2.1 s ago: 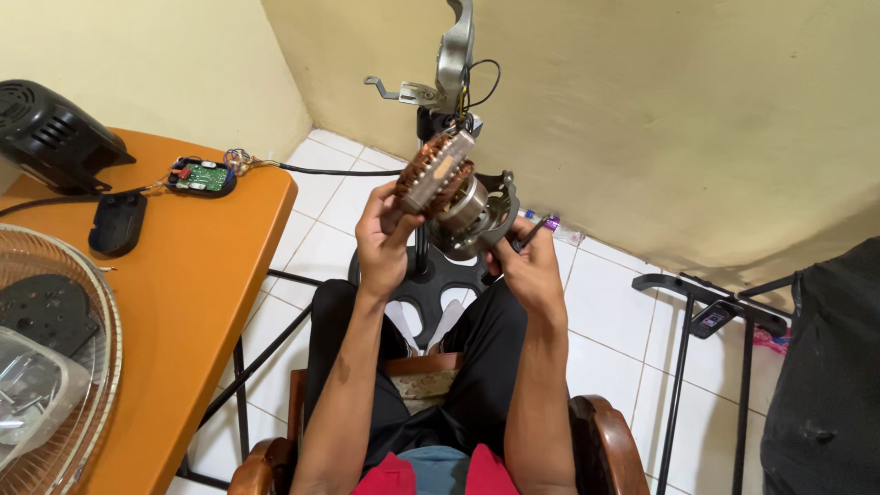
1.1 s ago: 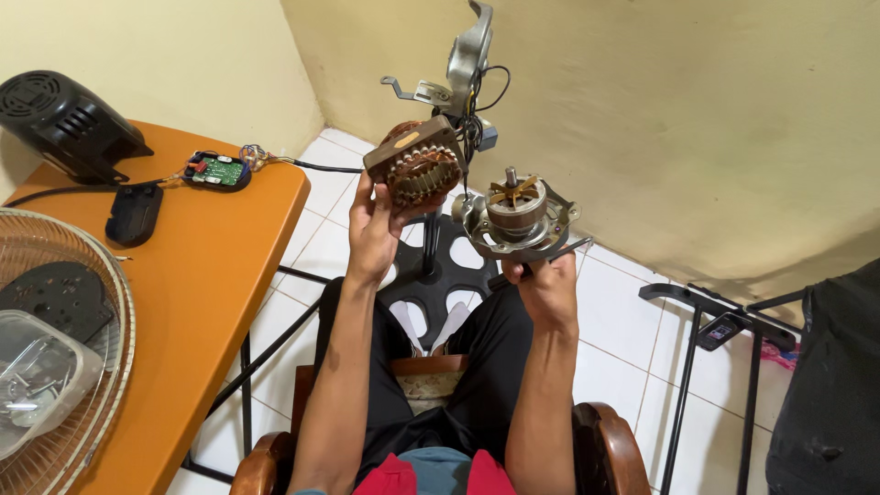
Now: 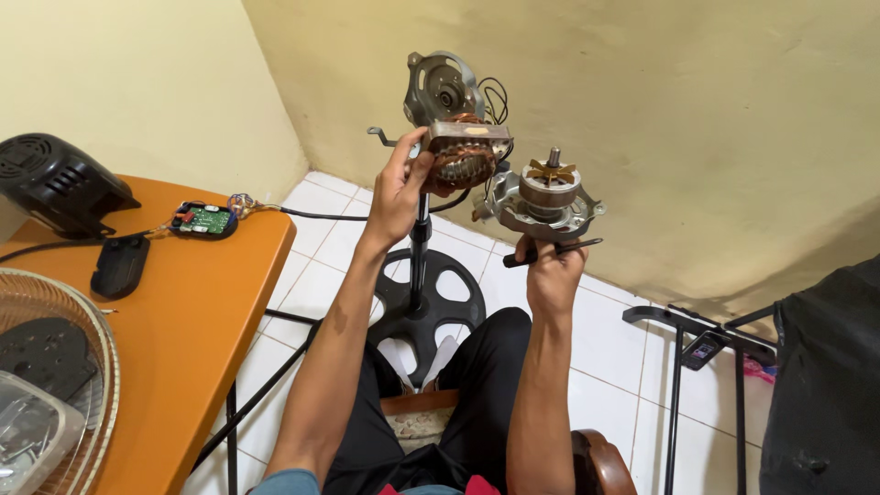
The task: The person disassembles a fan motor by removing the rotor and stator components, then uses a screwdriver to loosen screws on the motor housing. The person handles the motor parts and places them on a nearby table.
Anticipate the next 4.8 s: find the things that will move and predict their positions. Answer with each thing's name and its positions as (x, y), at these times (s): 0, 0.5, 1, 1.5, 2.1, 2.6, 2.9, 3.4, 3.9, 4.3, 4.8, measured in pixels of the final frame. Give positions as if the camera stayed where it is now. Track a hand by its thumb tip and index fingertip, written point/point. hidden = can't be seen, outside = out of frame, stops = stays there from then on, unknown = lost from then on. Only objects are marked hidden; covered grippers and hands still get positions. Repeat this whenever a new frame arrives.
copper-wound motor stator: (463, 153) (439, 135) (424, 130) (425, 125) (436, 132) (435, 129) (436, 124) (436, 119) (435, 115) stops
rotor with metal end cover: (547, 199) (522, 199) (508, 196) (491, 177) (505, 183) (518, 166) (514, 164) (502, 168) (496, 168) (485, 165) (480, 167)
black screwdriver: (550, 252) (532, 250) (522, 247) (504, 226) (508, 233) (516, 221) (515, 220) (510, 221) (507, 220) stops
left hand: (428, 152)/(432, 128) (395, 118)/(416, 109) (387, 113)/(402, 125) (384, 114)/(404, 102) (397, 113)/(415, 115) (403, 135)/(397, 110) (426, 144)/(399, 108) (422, 138)/(399, 104) (419, 126)/(395, 110) (427, 132)/(386, 79) (427, 141)/(380, 79)
right hand: (542, 223)/(533, 229) (523, 228)/(510, 232) (508, 226)/(499, 231) (494, 202)/(485, 206) (504, 208)/(492, 207) (514, 193)/(503, 192) (512, 191)/(497, 194) (505, 193)/(492, 199) (500, 195)/(485, 203) (494, 190)/(481, 196) (490, 186)/(476, 200)

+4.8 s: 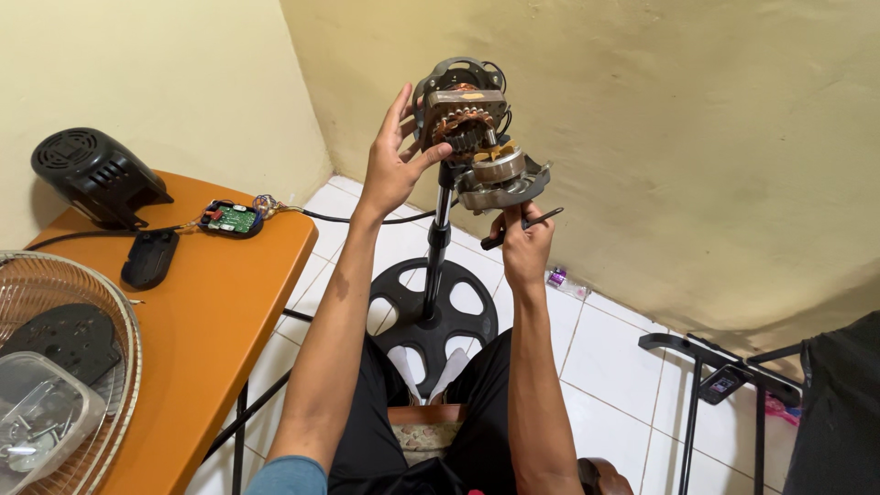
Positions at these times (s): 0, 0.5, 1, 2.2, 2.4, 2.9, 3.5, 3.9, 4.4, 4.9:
rotor with metal end cover: (500, 177) (493, 201) (433, 245) (395, 254) (396, 263) (401, 277) (402, 254) (412, 248) (431, 257) (404, 257)
black screwdriver: (521, 228) (524, 245) (485, 259) (466, 303) (458, 302) (458, 297) (494, 279) (473, 278) (483, 275) (492, 275)
left hand: (450, 149)/(408, 86) (439, 197)/(437, 165) (393, 237)/(401, 226) (377, 267)/(380, 241) (379, 277)/(376, 245) (378, 293)/(364, 233) (405, 288)/(368, 231) (416, 282)/(381, 227) (398, 283)/(368, 222) (408, 293)/(377, 240)
right hand: (510, 196)/(495, 210) (511, 221)/(496, 228) (460, 250)/(450, 250) (413, 287)/(442, 257) (404, 293)/(423, 254) (420, 288)/(424, 273) (465, 263)/(464, 241) (448, 259)/(434, 262) (469, 252)/(450, 261) (464, 258)/(458, 250)

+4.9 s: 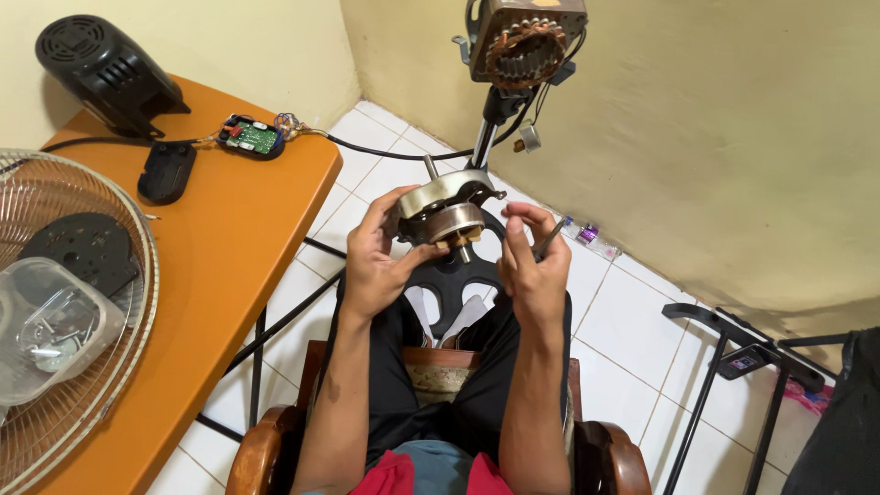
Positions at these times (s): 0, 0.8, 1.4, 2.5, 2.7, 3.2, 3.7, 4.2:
rotor with metal end cover: (447, 213) (466, 196) (463, 200) (469, 205) (463, 208) (406, 198) (278, 220) (235, 178)
black screwdriver: (543, 243) (528, 232) (519, 244) (521, 238) (508, 240) (454, 220) (350, 200) (287, 159)
left hand: (447, 253)/(419, 190) (452, 236)/(441, 190) (439, 222)/(432, 185) (433, 219)/(434, 185) (421, 215)/(427, 185) (377, 216)/(371, 180) (246, 235)/(245, 212) (202, 190)/(206, 172)
right hand: (515, 222)/(506, 211) (501, 211)/(489, 213) (488, 223)/(485, 227) (454, 220)/(502, 212) (455, 237)/(493, 192) (399, 229)/(428, 174) (309, 193)/(310, 183) (256, 150)/(254, 142)

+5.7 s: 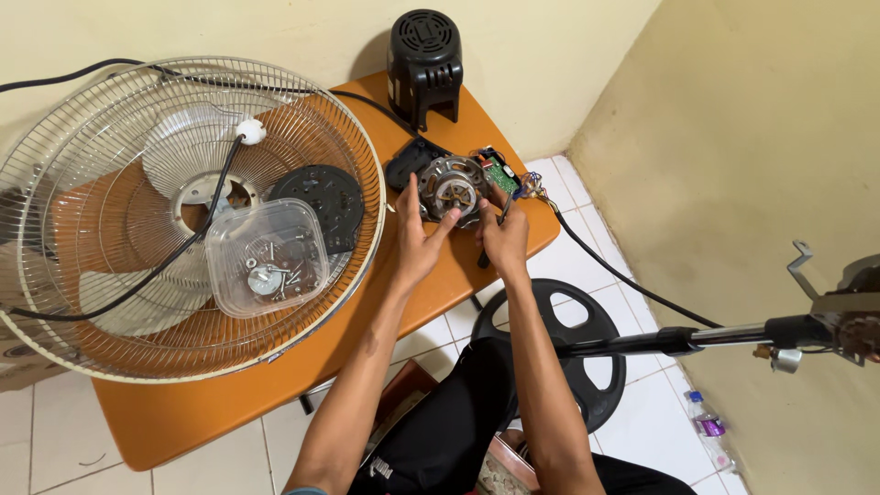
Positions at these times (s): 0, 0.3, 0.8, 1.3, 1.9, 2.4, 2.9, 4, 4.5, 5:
copper-wound motor stator: (855, 322) (855, 322) (855, 322) (855, 322) (855, 322) (855, 322) outside (867, 329) (850, 315) (820, 302)
black screwdriver: (498, 227) (498, 234) (498, 234) (506, 242) (555, 289) (681, 390) outside outside outside outside
left hand: (457, 213)/(411, 175) (450, 224)/(412, 188) (440, 218)/(412, 175) (452, 234)/(418, 195) (547, 274)/(544, 265) (673, 345)/(672, 325) (862, 367)/(870, 303) (837, 334)/(852, 283) (824, 314)/(841, 272) (806, 286)/(821, 253)
right hand: (482, 202)/(489, 183) (484, 209)/(488, 190) (479, 220)/(479, 208) (489, 218)/(490, 206) (537, 276)/(543, 273) (659, 378)/(661, 382) outside outside (854, 370)/(870, 356) outside

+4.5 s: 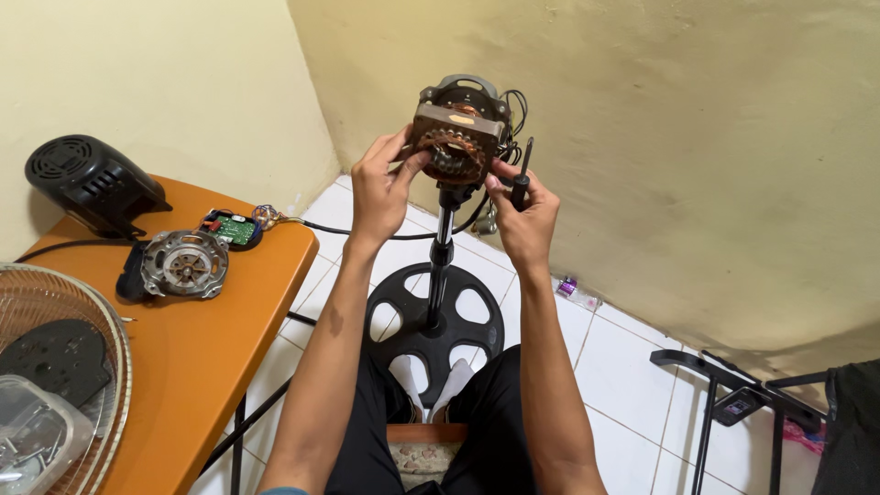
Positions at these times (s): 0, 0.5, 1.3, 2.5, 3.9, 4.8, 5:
copper-wound motor stator: (455, 143) (446, 147) (443, 143) (375, 223) (373, 233) (367, 225) (369, 223)
black screwdriver: (521, 180) (558, 194) (537, 178) (488, 231) (483, 240) (489, 245) (491, 247)
grey metal motor housing: (465, 99) (465, 99) (478, 121) (461, 150) (463, 161) stops
left hand: (429, 155)/(419, 121) (419, 144)/(414, 116) (475, 184)/(408, 105) (413, 235)/(355, 201) (410, 249)/(361, 213) (409, 240)/(343, 197) (413, 240)/(342, 196)
right hand: (489, 175)/(493, 160) (527, 170)/(530, 169) (508, 167)/(506, 159) (459, 226)/(460, 201) (454, 236)/(456, 217) (458, 243)/(458, 222) (460, 245)/(460, 224)

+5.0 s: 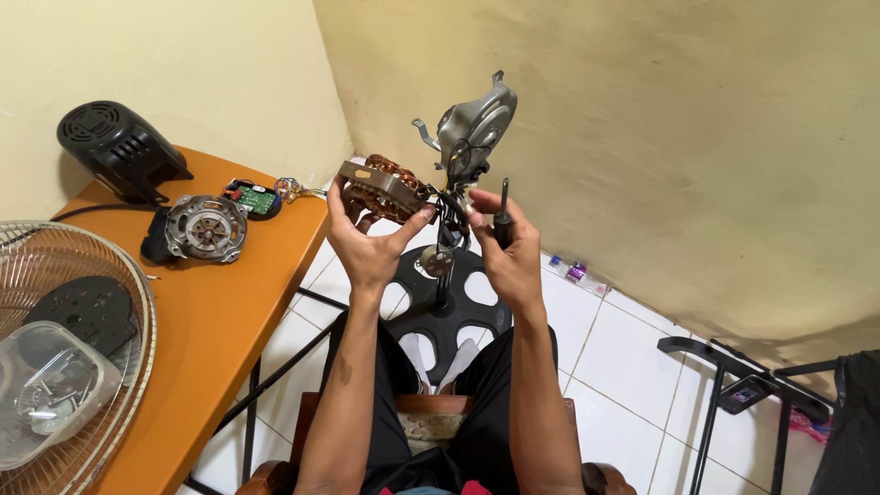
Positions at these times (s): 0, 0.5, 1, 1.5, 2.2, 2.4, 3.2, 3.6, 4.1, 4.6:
copper-wound motor stator: (384, 191) (386, 189) (395, 175) (451, 127) (472, 120) (470, 120) (454, 110) (453, 107) (467, 103) (468, 107)
black screwdriver: (503, 217) (494, 223) (515, 170) (542, 142) (558, 143) (558, 147) (511, 175) (500, 201) (521, 168) (508, 210)
grey metal motor housing: (476, 128) (476, 127) (482, 127) (489, 98) (501, 99) (500, 97) (484, 113) (479, 115) (494, 109) (494, 118)
left hand: (427, 207)/(358, 162) (429, 205)/(364, 161) (441, 201)/(355, 143) (476, 171)/(416, 75) (498, 161)/(441, 77) (497, 165)/(447, 78) (445, 163)/(429, 94) (464, 141)/(444, 89) (468, 133)/(459, 82) (476, 162)/(452, 86)
right hand: (472, 215)/(473, 195) (467, 226)/(467, 207) (456, 167)/(500, 145) (503, 140)/(510, 117) (526, 138)/(526, 121) (523, 138)/(526, 118) (463, 164)/(490, 141) (471, 202)/(472, 161) (484, 161)/(484, 147) (461, 209)/(461, 198)

